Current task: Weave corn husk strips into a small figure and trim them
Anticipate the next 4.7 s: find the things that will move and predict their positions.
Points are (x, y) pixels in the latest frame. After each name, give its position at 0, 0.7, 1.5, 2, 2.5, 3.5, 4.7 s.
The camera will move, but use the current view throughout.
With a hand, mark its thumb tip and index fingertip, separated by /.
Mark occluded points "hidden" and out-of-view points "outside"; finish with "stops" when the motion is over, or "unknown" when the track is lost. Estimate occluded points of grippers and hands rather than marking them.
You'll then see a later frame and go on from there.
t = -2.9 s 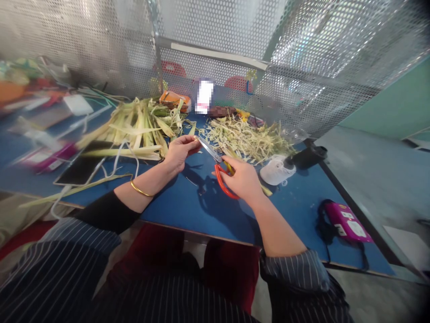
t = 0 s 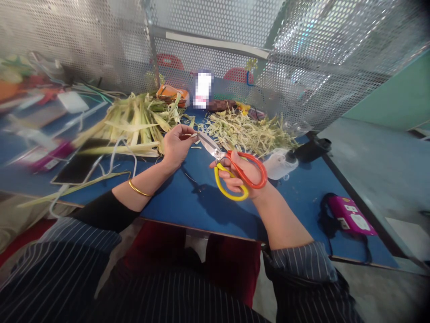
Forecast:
scissors with red and yellow handles: (227, 163) (230, 157) (222, 178) stops
small woven corn husk figure: (195, 134) (196, 133) (218, 161) (221, 161) (217, 154) (211, 153) (211, 153)
left hand: (198, 139)/(195, 134) (197, 134)/(193, 131) (218, 156)/(217, 161) (220, 157)/(219, 162) (219, 158)/(216, 161) (219, 157)/(210, 159) (216, 156)/(213, 157)
right hand: (231, 147)/(220, 167) (223, 160)/(231, 155) (221, 156)/(223, 159) (227, 152)/(230, 155) (213, 164)/(216, 170) (214, 162)/(218, 168) (218, 158)/(220, 169)

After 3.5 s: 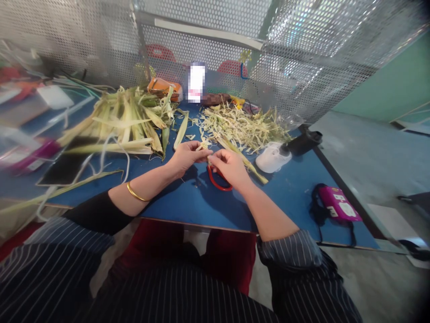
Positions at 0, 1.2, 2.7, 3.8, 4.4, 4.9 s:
left hand: (214, 153)/(205, 155) (211, 151)/(209, 153) (210, 161)/(211, 156) (210, 156)/(206, 156) (211, 149)/(205, 154) (211, 150)/(204, 154)
right hand: (210, 157)/(214, 163) (213, 153)/(215, 164) (219, 154)/(218, 153) (212, 155)/(211, 159) (211, 159)/(214, 166) (217, 150)/(218, 154)

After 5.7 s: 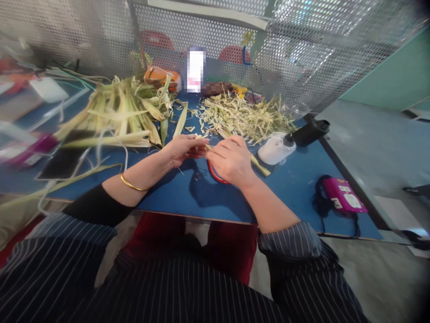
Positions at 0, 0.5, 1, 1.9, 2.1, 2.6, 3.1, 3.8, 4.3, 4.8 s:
scissors with red and yellow handles: (215, 170) (215, 170) (215, 170) (215, 170) (215, 170) (216, 161) (214, 151) (205, 157) (211, 169) (211, 169)
small woven corn husk figure: (205, 144) (204, 146) (208, 157) (213, 155) hidden hidden hidden hidden hidden hidden
narrow green corn husk: (254, 161) (254, 161) (254, 161) (254, 161) (254, 161) (254, 161) (254, 161) (254, 161) (240, 143) (260, 108)
left hand: (210, 141)/(204, 147) (211, 144)/(204, 148) (214, 160)/(210, 161) (215, 146)/(211, 155) (200, 122)/(202, 137) (199, 126)/(200, 137) (193, 122)/(193, 130) (187, 120)/(189, 127) (202, 137)/(202, 142) (204, 134)/(204, 134)
right hand: (209, 155)/(206, 159) (214, 146)/(213, 149) (211, 147)/(210, 144) (217, 145)/(220, 151) (228, 132)/(227, 141) (219, 163)/(223, 159) (223, 157)/(219, 142) (216, 166)/(214, 152) (262, 164)/(262, 162) (276, 136)/(270, 141)

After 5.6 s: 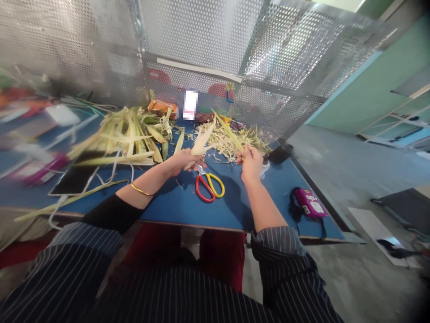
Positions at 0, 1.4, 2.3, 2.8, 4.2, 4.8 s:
narrow green corn husk: (230, 134) (231, 168) stops
broad pale corn husk: (202, 140) (204, 149) (200, 149) (196, 147) (203, 155) (202, 156)
pale tapered corn husk piece: hidden hidden hidden (206, 151) (223, 153) (222, 154)
left hand: (206, 158)/(205, 159) (200, 154)/(200, 156) (197, 150)/(195, 153) (199, 153)/(198, 153) (200, 151)/(198, 156) (198, 149)/(196, 154)
right hand: (245, 148)/(242, 148) (207, 150)/(206, 154) (202, 154)/(203, 155) (207, 155)/(209, 154) (205, 154)/(208, 156) (204, 155)/(204, 151)

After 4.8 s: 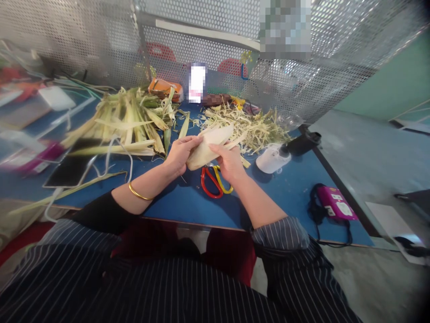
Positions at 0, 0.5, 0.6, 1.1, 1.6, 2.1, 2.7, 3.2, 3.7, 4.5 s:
broad pale corn husk: (208, 146) (203, 142) (203, 140) (209, 136) (188, 133) (191, 154) (192, 158) stops
pale tapered corn husk piece: (233, 144) (228, 137) (228, 136) (225, 139) (222, 133) (231, 132) (204, 160) (249, 131) (295, 118) (216, 122)
left hand: (203, 138)/(202, 143) (198, 132)/(195, 137) (196, 131)/(193, 138) (211, 149)/(210, 148) (197, 135)/(194, 137) (196, 159)/(188, 159) (210, 144)/(206, 150) (193, 138)/(190, 147) (192, 120)/(192, 127) (207, 136)/(201, 145)
right hand: (211, 145)/(212, 139) (216, 141)/(218, 139) (218, 140)/(218, 140) (222, 137)/(222, 135) (216, 140)/(218, 140) (234, 131)/(231, 134) (207, 146)/(205, 151) (268, 119)/(260, 127) (314, 115)/(303, 121) (272, 118)/(260, 126)

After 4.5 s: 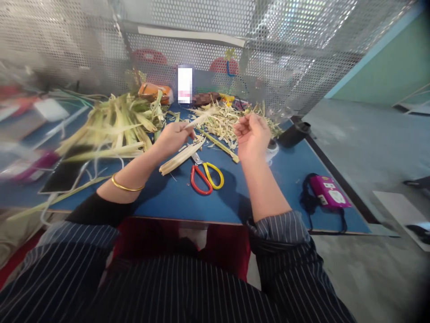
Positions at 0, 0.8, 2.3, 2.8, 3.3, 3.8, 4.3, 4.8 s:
broad pale corn husk: (181, 157) (193, 149) (195, 138) (197, 137) (195, 138) (197, 143) (199, 146) (195, 146)
pale tapered corn husk piece: (199, 120) (186, 135) (182, 132) (171, 124) (172, 127) (178, 128) stops
left hand: (192, 134)/(187, 143) (195, 147)/(194, 155) (198, 150)/(194, 146) (187, 138)/(186, 147) (192, 142)/(188, 145) (194, 145)/(191, 149) (195, 147)/(193, 152) (189, 143)/(187, 149)
right hand: (251, 111)/(242, 120) (196, 144)/(197, 145) (201, 145)/(202, 148) (206, 143)/(205, 144) (204, 143)/(204, 145) (203, 143)/(201, 139) (201, 143)/(206, 149) (194, 147)/(196, 142)

